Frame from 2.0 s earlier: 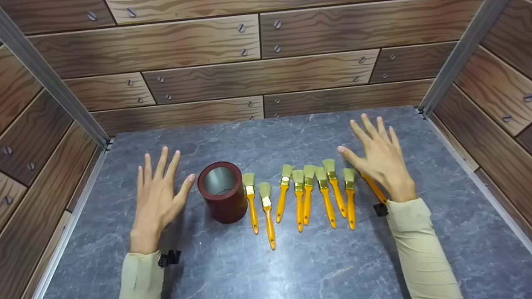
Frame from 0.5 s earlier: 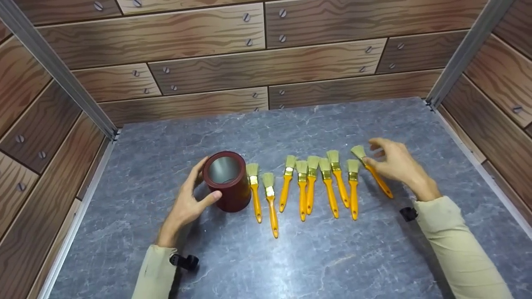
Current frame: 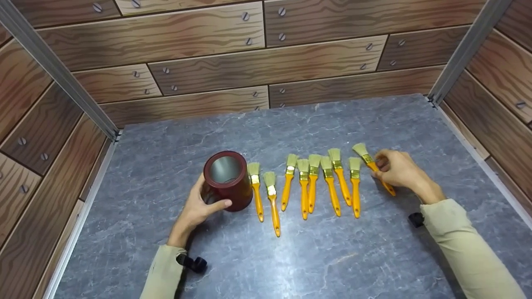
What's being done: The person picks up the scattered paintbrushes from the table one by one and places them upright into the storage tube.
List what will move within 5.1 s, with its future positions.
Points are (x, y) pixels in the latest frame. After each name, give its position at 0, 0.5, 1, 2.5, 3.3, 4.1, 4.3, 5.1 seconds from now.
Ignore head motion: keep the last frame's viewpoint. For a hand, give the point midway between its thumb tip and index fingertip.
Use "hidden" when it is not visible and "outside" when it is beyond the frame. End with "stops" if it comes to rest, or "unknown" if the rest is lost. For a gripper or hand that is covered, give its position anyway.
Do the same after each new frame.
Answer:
orange-handled paintbrush: (374, 169) (374, 169) (376, 168) (281, 129) (228, 138) (225, 176) stops
right hand: (377, 171) (378, 174) (379, 171) (287, 139) (237, 147) (229, 160) (233, 158) (276, 154)

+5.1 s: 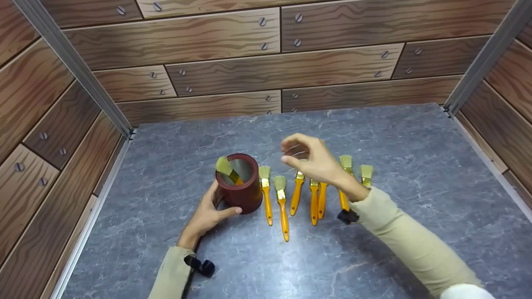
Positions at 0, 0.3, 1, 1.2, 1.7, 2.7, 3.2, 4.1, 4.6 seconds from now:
orange-handled paintbrush: (367, 184) (367, 184) (367, 184) (367, 184) (364, 195) (368, 194) (372, 182) (328, 158) (294, 146)
right hand: (288, 158) (311, 159) (351, 179) (358, 187) (368, 199) (371, 197) (373, 186) (334, 165) (300, 155)

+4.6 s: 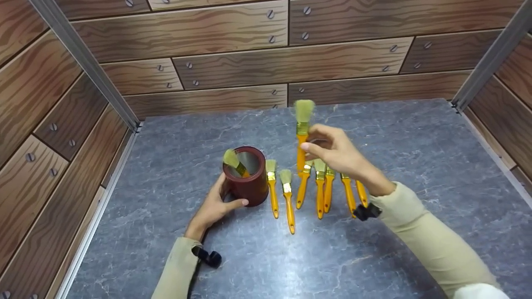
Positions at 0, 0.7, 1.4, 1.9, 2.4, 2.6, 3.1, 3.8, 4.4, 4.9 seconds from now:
orange-handled paintbrush: (302, 139) (253, 133) (240, 147) (244, 166) stops
right hand: (307, 149) (259, 141) (246, 145) (252, 143) (281, 149) (294, 152) (325, 160) (357, 181) (362, 186) (365, 181)

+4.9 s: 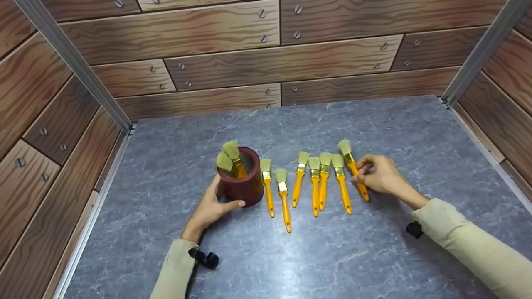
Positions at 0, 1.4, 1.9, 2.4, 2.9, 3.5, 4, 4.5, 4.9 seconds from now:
orange-handled paintbrush: (354, 170) (298, 140) (267, 132) (246, 130) (239, 133) (244, 166) stops
right hand: (360, 178) (306, 157) (274, 147) (255, 143) (248, 144) (250, 145) (271, 150) (303, 158) (323, 168)

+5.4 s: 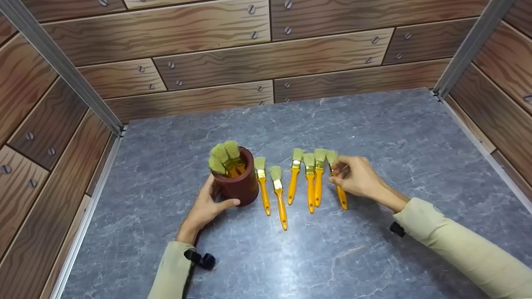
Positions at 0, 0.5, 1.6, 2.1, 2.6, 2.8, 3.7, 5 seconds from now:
orange-handled paintbrush: (338, 182) (337, 180) (339, 174) (331, 162) (303, 147) (287, 140) (233, 131) (233, 168)
right hand: (336, 179) (343, 188) (344, 182) (337, 173) (312, 164) (296, 158) (244, 147) (250, 152)

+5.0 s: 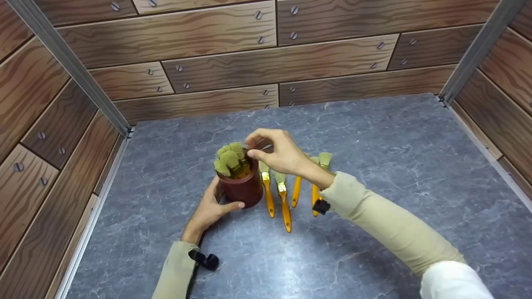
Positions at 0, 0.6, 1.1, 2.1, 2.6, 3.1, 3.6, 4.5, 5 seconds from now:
orange-handled paintbrush: (324, 165) (324, 165) (324, 165) (324, 181) (325, 181) (329, 178) (323, 167) (284, 141) (258, 135)
right hand: (255, 154) (290, 161) (315, 173) (329, 188) (331, 188) (334, 185) (326, 177) (288, 157) (266, 153)

